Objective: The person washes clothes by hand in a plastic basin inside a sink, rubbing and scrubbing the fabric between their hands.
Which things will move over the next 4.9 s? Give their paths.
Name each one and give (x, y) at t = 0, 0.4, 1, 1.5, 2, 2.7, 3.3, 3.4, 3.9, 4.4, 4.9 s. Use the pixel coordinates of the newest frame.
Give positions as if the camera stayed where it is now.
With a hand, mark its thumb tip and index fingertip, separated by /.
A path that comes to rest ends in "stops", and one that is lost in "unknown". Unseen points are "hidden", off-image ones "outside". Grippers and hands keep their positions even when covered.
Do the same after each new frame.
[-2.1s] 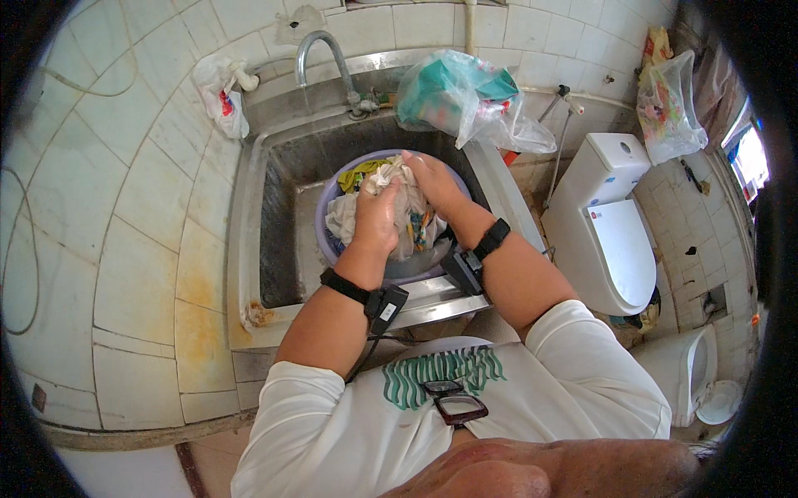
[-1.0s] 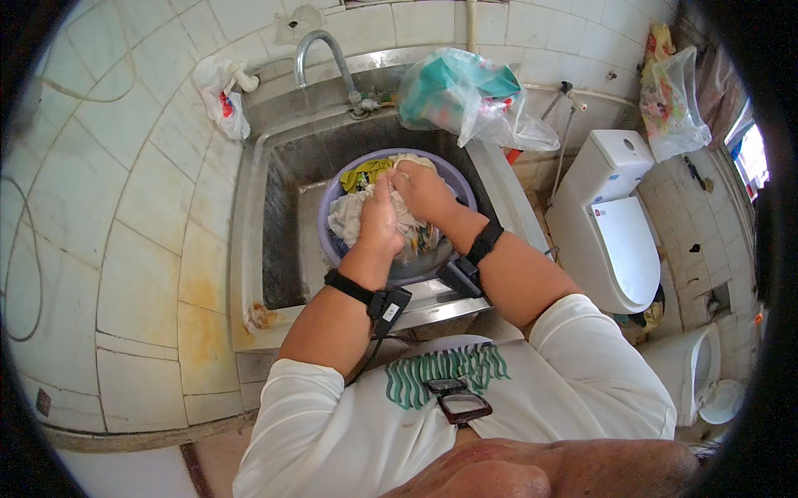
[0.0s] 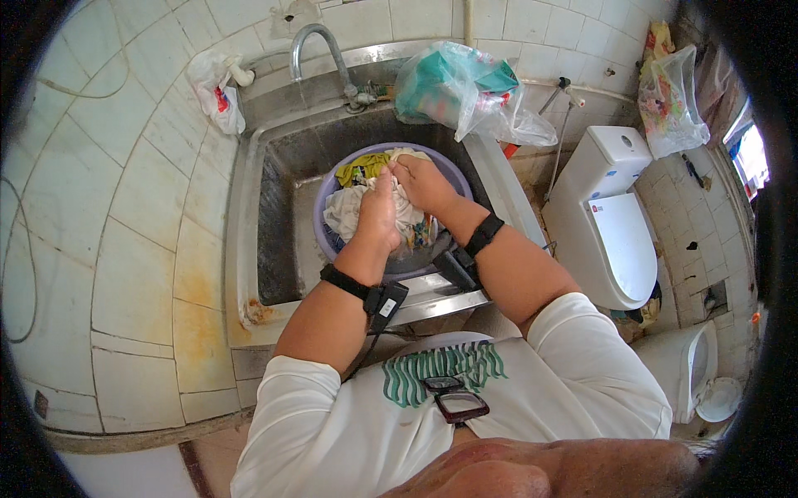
white garment with colorful print: (389, 208) (390, 208) (390, 205) (392, 200) (389, 206) (398, 203) (388, 197) (385, 195) (395, 185) (397, 160) (390, 184)
left hand: (380, 170)/(401, 175) (379, 167)/(401, 171) (345, 161)/(378, 159) (359, 164)/(371, 164) (373, 167)/(392, 164) (414, 186)/(411, 174) (379, 172)/(382, 161) (376, 170)/(378, 159) (376, 180)/(375, 198) (370, 160)/(367, 141) (357, 185)/(360, 175)
right hand: (390, 167)/(396, 169) (391, 164)/(397, 169) (383, 179)/(388, 171) (395, 159)/(399, 161) (388, 166)/(397, 171) (407, 145)/(407, 154) (395, 182)/(385, 156) (396, 187)/(388, 171) (416, 144)/(410, 139) (442, 130)/(433, 113) (434, 159)/(421, 155)

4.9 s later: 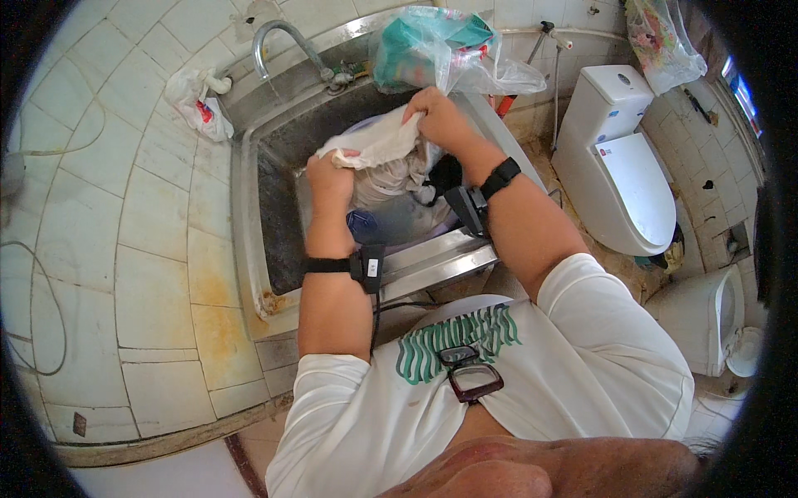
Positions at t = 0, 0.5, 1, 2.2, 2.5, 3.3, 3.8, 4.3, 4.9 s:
white garment with colorful print: (382, 157) (380, 165) (380, 181) (382, 166) (369, 174) (377, 178) (379, 176) (381, 174) (383, 171)
left hand: (350, 163)/(352, 153) (393, 207)/(395, 190) (404, 235)/(402, 229) (336, 144)/(344, 140) (345, 145)/(362, 141) (364, 142)/(384, 136) (360, 144)/(382, 137) (377, 143)/(389, 139) (344, 141)/(348, 137)
right hand: (422, 125)/(407, 122) (426, 194)/(412, 188) (420, 213)/(421, 209) (388, 128)/(393, 131) (362, 160)/(373, 155) (375, 138)/(389, 138) (374, 142)/(383, 142) (384, 129)/(392, 138) (381, 140)/(379, 138)

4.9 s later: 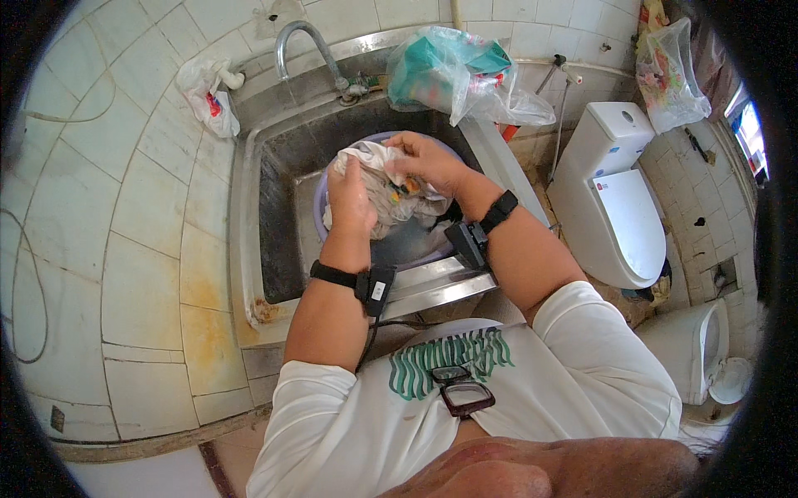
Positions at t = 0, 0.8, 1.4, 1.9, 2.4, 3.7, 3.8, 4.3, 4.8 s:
white garment with colorful print: (387, 189) (381, 187) (386, 191) (394, 184) (381, 185) (370, 201) (373, 198) (402, 173) (392, 175)
left hand: (350, 155)/(354, 151) (350, 158)/(356, 151) (364, 163)/(359, 155) (359, 170)/(356, 155) (342, 164)/(336, 153) (364, 161)/(387, 155) (363, 161)/(387, 155) (390, 166)/(391, 151) (354, 155)/(356, 148)
right hand: (389, 158)/(386, 156) (381, 173)/(391, 164) (396, 155)/(398, 156) (409, 135)/(407, 139) (387, 158)/(391, 167) (371, 169)/(380, 175) (364, 180)/(375, 182) (429, 111)/(417, 123) (420, 119)/(415, 129)

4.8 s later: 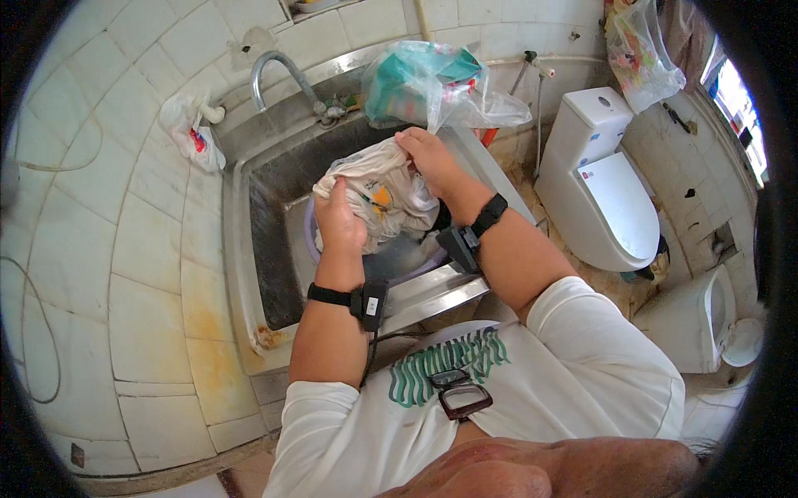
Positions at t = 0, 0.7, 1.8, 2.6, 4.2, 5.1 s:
white garment with colorful print: (379, 192) (387, 207) (379, 209) (380, 207) (378, 203) (365, 203)
left hand: (341, 176)/(341, 169) (375, 181)/(381, 173) (382, 185)/(383, 174) (380, 183)/(379, 172) (338, 170)/(356, 166) (340, 179)/(337, 174)
right hand: (401, 134)/(397, 144) (420, 91)/(441, 84) (434, 106)/(433, 97) (442, 86)/(438, 83) (380, 164)/(377, 181) (362, 189)/(363, 177)

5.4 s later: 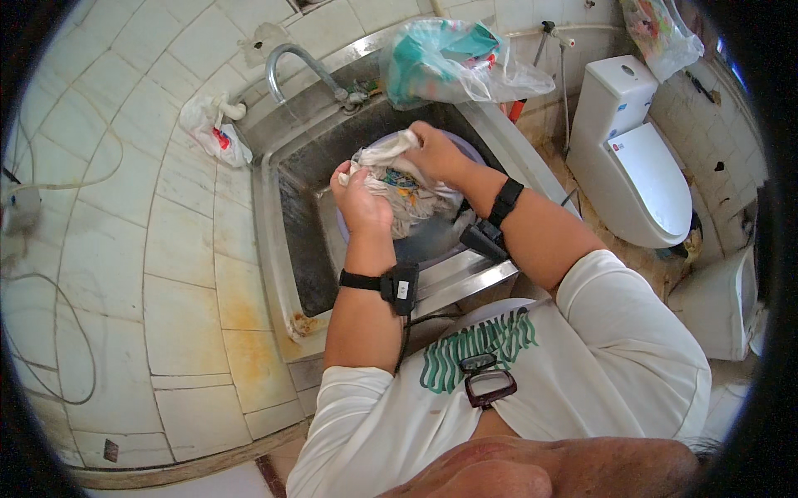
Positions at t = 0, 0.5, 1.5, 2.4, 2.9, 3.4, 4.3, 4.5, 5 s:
white garment with colorful print: (400, 184) (391, 193) (388, 204) (395, 202) (414, 175) (405, 185) (407, 173) (407, 201) (412, 198)
left hand: (358, 165)/(349, 159) (375, 167)/(383, 158) (373, 164)/(397, 158) (371, 162)/(394, 158) (354, 162)/(376, 163) (362, 154)/(385, 148) (368, 151)/(395, 143) (377, 164)/(387, 179) (386, 163)/(394, 183)
right hand: (399, 154)/(404, 142) (384, 170)/(388, 163) (383, 178)/(386, 178) (394, 164)/(402, 164) (447, 96)/(435, 110) (393, 147)/(392, 145) (399, 145)/(388, 136) (416, 199)/(400, 198) (448, 225)/(435, 226)

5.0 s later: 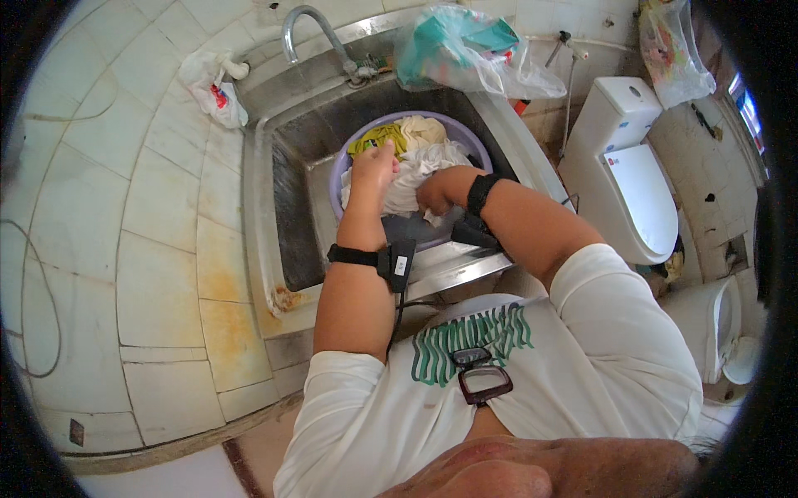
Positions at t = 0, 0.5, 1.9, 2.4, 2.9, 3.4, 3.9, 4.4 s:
white garment with colorful print: (410, 179) (414, 165) (389, 177) (390, 178) (396, 179) (404, 178) (401, 177) (408, 160)
left hand: (390, 140)/(395, 161) (390, 129)/(409, 135) (382, 144)/(408, 139) (384, 145)/(412, 144) (378, 138)/(403, 137) (382, 132)/(403, 132) (368, 131)/(380, 131) (385, 131)/(392, 129)
right hand: (442, 212)/(428, 211) (415, 137)/(410, 127) (385, 156)/(396, 151) (383, 164)/(394, 160) (389, 141)/(400, 142) (398, 130)/(406, 132) (416, 139)/(410, 137) (409, 124)/(413, 125)

